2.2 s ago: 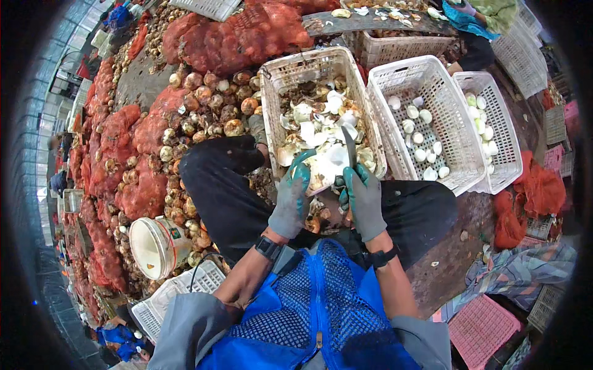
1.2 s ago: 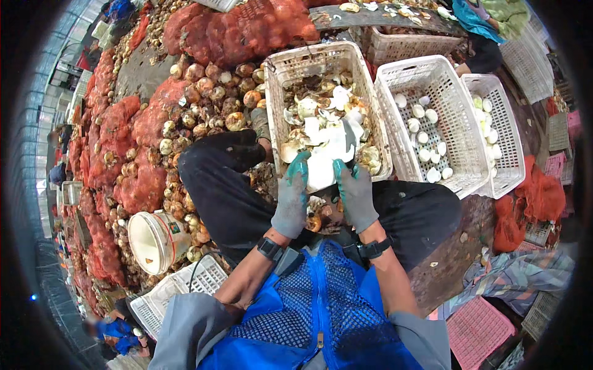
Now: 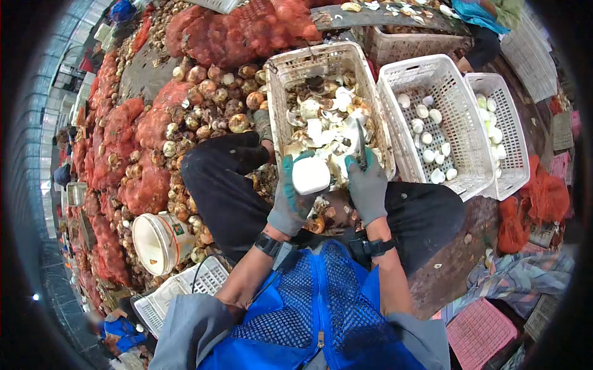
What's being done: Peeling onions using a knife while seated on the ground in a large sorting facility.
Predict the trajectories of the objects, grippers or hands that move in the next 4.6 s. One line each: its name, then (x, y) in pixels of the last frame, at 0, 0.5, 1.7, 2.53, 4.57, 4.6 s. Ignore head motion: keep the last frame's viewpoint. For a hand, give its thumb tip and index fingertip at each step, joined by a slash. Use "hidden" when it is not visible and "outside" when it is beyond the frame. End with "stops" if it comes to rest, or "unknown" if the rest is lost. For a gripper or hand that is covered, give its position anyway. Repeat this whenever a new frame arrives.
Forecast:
white peeled onion: (310, 175) (331, 177) (324, 177) (324, 168) (180, 215) (175, 220)
left hand: (311, 180)/(310, 154) (322, 179)/(318, 164) (314, 172)/(320, 164) (333, 167)/(318, 157) (169, 211)/(169, 192) (163, 215)/(164, 197)
right hand: (352, 162)/(358, 161) (349, 172)/(343, 170) (346, 167)/(360, 161) (350, 167)/(345, 166) (353, 159)/(351, 166) (354, 159)/(352, 166)

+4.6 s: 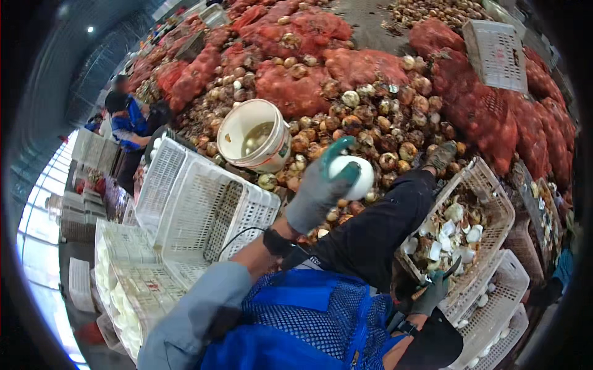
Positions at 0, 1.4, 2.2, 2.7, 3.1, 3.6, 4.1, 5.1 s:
curved-blade knife: (450, 270) (445, 275) (430, 301) (438, 283) (471, 246) (480, 253) (460, 273) (429, 271)
large yellow onion: (408, 151) (408, 151) (407, 159) (406, 163) (439, 146) (465, 243) (453, 249) (439, 257)
left hand: (360, 167)/(356, 146) (380, 171)/(377, 164) (407, 166)/(407, 151) (412, 167)/(405, 158) (442, 139)/(440, 140) (467, 251)/(473, 220) (451, 240)/(455, 241) (440, 262)/(444, 244)
right hand: (444, 269)/(436, 271) (439, 276)/(433, 276) (408, 301)/(418, 299) (433, 283)/(426, 281) (456, 250)/(464, 246) (469, 255)/(468, 244) (444, 285)/(457, 279) (415, 281)/(444, 266)

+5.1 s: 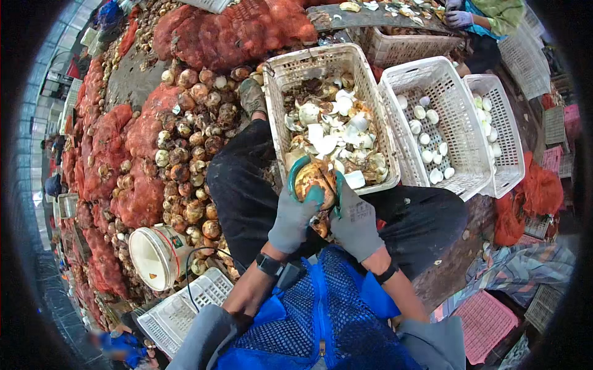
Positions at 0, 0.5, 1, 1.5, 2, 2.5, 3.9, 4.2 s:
curved-blade knife: (335, 192) (347, 178) (360, 163) (354, 175) (347, 188) (340, 200) (381, 159) (340, 162)
large yellow onion: (314, 184) (307, 180) (335, 182) (336, 191) (323, 183) (319, 181) (351, 190) (310, 187)
left hand: (319, 188)/(313, 163) (281, 172)/(306, 158) (342, 200)/(322, 156) (342, 204)/(333, 172) (304, 176)/(321, 158) (318, 179)/(316, 157) (344, 206)/(328, 168) (305, 185)/(308, 172)
right hand: (336, 212)/(340, 173) (357, 193)/(362, 170) (362, 180)/(343, 174) (356, 201)/(356, 182) (344, 213)/(352, 181) (334, 214)/(345, 180) (370, 175)/(355, 172) (334, 188)/(333, 175)

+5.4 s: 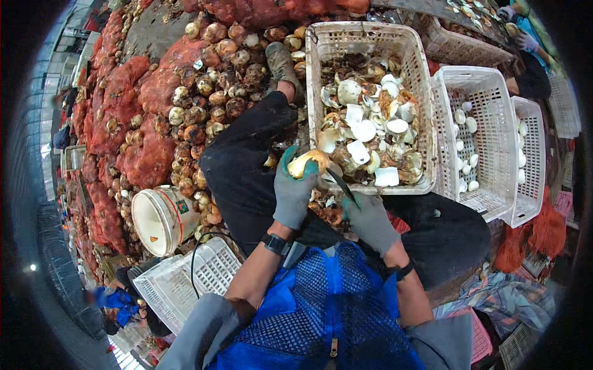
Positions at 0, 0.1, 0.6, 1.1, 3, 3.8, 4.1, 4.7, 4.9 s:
curved-blade knife: (344, 187) (351, 189) (325, 160) (333, 147) (380, 139) (369, 148) (369, 147) (382, 140) (366, 144)
large yellow onion: (308, 166) (306, 163) (305, 163) (307, 165) (339, 171) (349, 173) (348, 173) (347, 164) (344, 165)
left hand: (315, 168)/(299, 149) (312, 165)/(299, 149) (311, 166)/(296, 149) (314, 165)/(297, 148) (320, 160)/(344, 153) (334, 162)/(339, 151) (329, 157)/(339, 154) (334, 157)/(339, 147) (347, 165)/(344, 146)
right hand: (348, 208)/(348, 202) (354, 211)/(353, 203) (327, 180)/(333, 156) (335, 168)/(341, 149) (365, 154)/(363, 160) (343, 179)/(355, 160) (347, 174)/(354, 162) (370, 164)/(373, 153) (355, 168)/(356, 162)

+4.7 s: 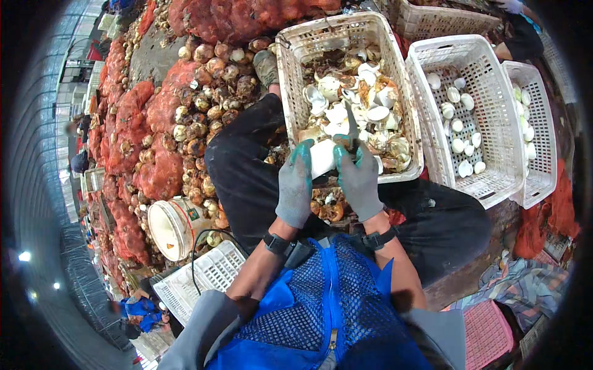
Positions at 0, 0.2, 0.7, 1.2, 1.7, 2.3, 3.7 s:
curved-blade knife: (352, 129) (341, 136) (360, 132) (340, 139) (356, 138) (334, 150) hidden
large yellow onion: (321, 158) (318, 159) (330, 157) (322, 162) (319, 159) (317, 161) (321, 171)
left hand: (306, 153)/(313, 143) (314, 158)/(314, 141) (327, 160)/(328, 137) (322, 164)/(323, 142) (326, 161)/(322, 143) (315, 168)/(310, 147) (317, 163)/(321, 150)
right hand: (343, 155)/(344, 144) (332, 161)/(335, 156) (346, 153)/(351, 146) (335, 166)/(336, 149) (348, 160)/(350, 146) (337, 170)/(343, 142) (343, 179)/(340, 168)

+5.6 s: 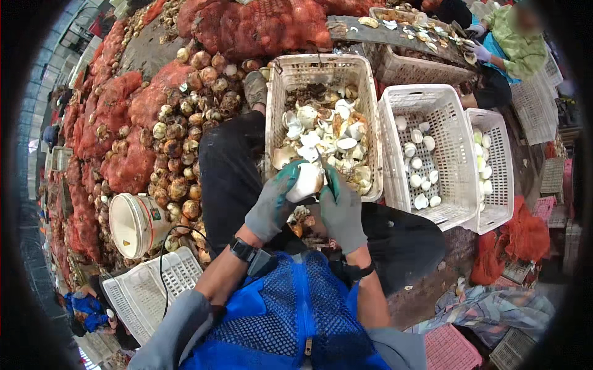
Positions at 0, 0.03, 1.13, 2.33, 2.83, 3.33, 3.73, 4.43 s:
curved-blade knife: (324, 173) (325, 174) (325, 191) (365, 174) (352, 178) (341, 182) (336, 181) (381, 166)
large yellow onion: (306, 180) (306, 181) (309, 185) (310, 197) (316, 198) (309, 199) (308, 199) (314, 195)
left hand: (305, 183)/(308, 167) (303, 180)/(308, 167) (309, 202)/(308, 176) (314, 197)/(314, 170) (321, 205)/(321, 176) (299, 184)/(315, 173) (300, 183)/(313, 168) (309, 181)/(314, 171)
right hand: (327, 193)/(329, 170) (326, 194)/(330, 170) (324, 211)/(335, 180) (353, 198)/(359, 188) (341, 195)/(337, 196) (328, 199)/(326, 197) (326, 202)/(322, 191) (361, 179)/(357, 179)

